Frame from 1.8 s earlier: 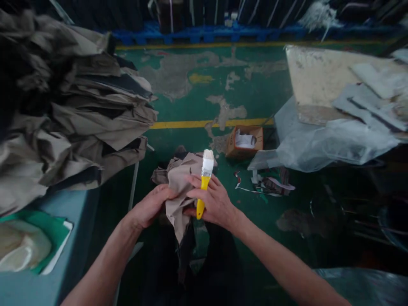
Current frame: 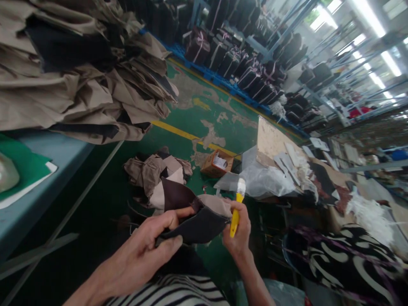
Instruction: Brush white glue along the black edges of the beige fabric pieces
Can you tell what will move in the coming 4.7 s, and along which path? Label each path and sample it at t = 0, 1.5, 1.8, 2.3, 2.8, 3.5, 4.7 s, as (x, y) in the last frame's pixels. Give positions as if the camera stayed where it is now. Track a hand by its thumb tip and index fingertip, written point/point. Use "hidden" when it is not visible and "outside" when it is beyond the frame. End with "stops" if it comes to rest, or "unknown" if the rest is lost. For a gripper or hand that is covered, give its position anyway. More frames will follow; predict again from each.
yellow-handled glue brush: (238, 207) (220, 243) (207, 246) (227, 219) (196, 207) (210, 220) (206, 248)
beige fabric piece with black edges: (199, 218) (177, 252) (172, 238) (177, 222) (170, 245) (168, 246) (150, 234)
left hand: (179, 233)/(172, 244) (165, 259)/(141, 287) (167, 259)/(145, 268) (168, 216)/(185, 229) (173, 237)/(183, 243) (168, 261)/(171, 282) (135, 260)/(136, 285)
right hand: (223, 218)/(227, 212) (189, 272)/(189, 257) (175, 263)/(174, 261) (194, 224)/(191, 223) (169, 221)/(171, 217) (174, 236)/(179, 224) (213, 253)/(197, 249)

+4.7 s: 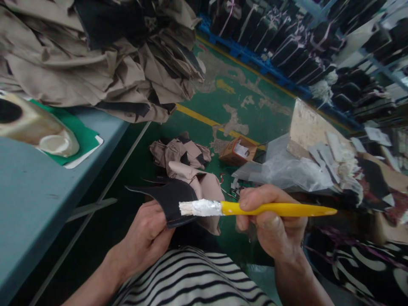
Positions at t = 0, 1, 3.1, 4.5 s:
yellow-handled glue brush: (252, 209) (218, 190) (251, 198) hidden
beige fabric piece with black edges: (185, 197) (183, 189) (184, 188) (214, 239)
left hand: (173, 215)/(176, 234) (172, 214)/(167, 237) (177, 208)/(174, 226) (207, 214)/(199, 197)
right hand: (260, 214)/(241, 209) (216, 165)/(215, 190) (254, 177)/(240, 195) unknown

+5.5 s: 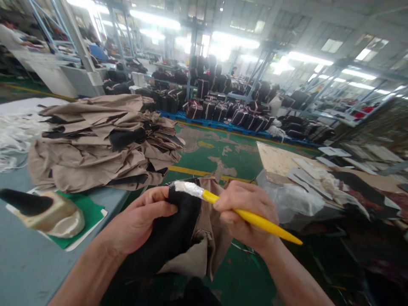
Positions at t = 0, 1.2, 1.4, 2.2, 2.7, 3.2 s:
yellow-handled glue brush: (231, 208) (223, 246) (249, 250) (231, 249) (257, 237) (225, 224)
beige fabric piece with black edges: (188, 231) (189, 225) (186, 229) (186, 226) (194, 220) (191, 213)
left hand: (183, 213)/(183, 202) (192, 217)/(193, 204) (186, 216)/(189, 204) (192, 215)/(190, 199) (191, 208)/(193, 193) (194, 207)/(192, 192)
right hand: (222, 222)/(216, 217) (205, 254)/(198, 242) (236, 281)/(216, 254) (207, 250)/(208, 234) (235, 236)/(229, 225) (201, 218)/(205, 219)

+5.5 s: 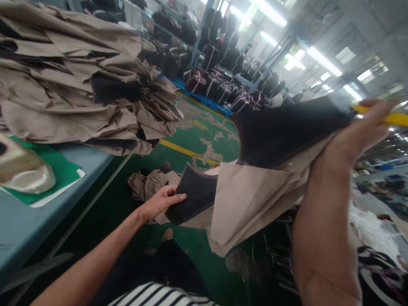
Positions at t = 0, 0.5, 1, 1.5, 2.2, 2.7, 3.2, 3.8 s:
yellow-handled glue brush: hidden (255, 164) (213, 191) (228, 175) (233, 186) (219, 182) (220, 183) (234, 170)
beige fabric piece with black edges: (245, 183) (207, 208) (195, 207) (206, 199) (211, 209) (211, 209) (210, 207) (188, 192)
left hand: (188, 197)/(189, 197) (193, 188)/(191, 186) (180, 186)/(182, 186) (172, 179)/(170, 184) (184, 193)/(182, 193) (194, 195)/(196, 198) (200, 201)/(202, 207) (177, 200)/(183, 202)

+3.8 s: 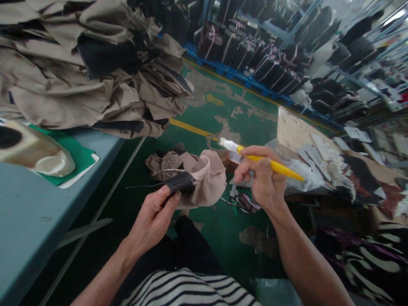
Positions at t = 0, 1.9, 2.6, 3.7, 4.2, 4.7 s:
yellow-handled glue brush: (258, 158) (232, 227) (205, 193) (224, 187) (269, 205) (315, 256)
beige fabric piece with black edges: (194, 183) (183, 199) (181, 197) (193, 213) (196, 227) (202, 238)
left hand: (181, 193)/(189, 194) (168, 213)/(168, 233) (166, 213)/(165, 234) (169, 218)/(169, 236) (184, 211)/(187, 189) (203, 206)/(205, 183)
right hand: (256, 159)/(237, 155) (217, 251)/(211, 240) (205, 176)/(204, 194) (220, 174)/(216, 189) (264, 206)/(243, 206) (284, 273)/(269, 254)

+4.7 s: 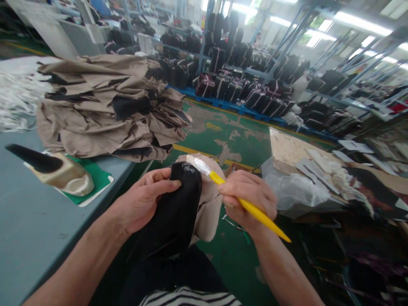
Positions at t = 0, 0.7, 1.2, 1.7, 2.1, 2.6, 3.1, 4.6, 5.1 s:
yellow-handled glue brush: (233, 194) (230, 184) (246, 186) (205, 199) (219, 184) (217, 175) (198, 190) hidden hidden
beige fabric piece with black edges: (188, 208) (194, 201) (194, 195) (196, 178) (190, 180) (191, 178) (183, 178) hidden hidden
left hand: (187, 185)/(191, 177) (198, 181)/(201, 172) (194, 177)/(195, 168) (205, 179)/(202, 178) (194, 173)/(196, 167) (191, 173)/(191, 169) (186, 181)/(189, 176) unknown
right hand: (218, 203)/(214, 197) (216, 189)/(214, 190) (228, 187)/(224, 186) (185, 195)/(186, 193) (209, 180)/(205, 182) (210, 170)/(203, 176) (193, 185)/(186, 191) unknown

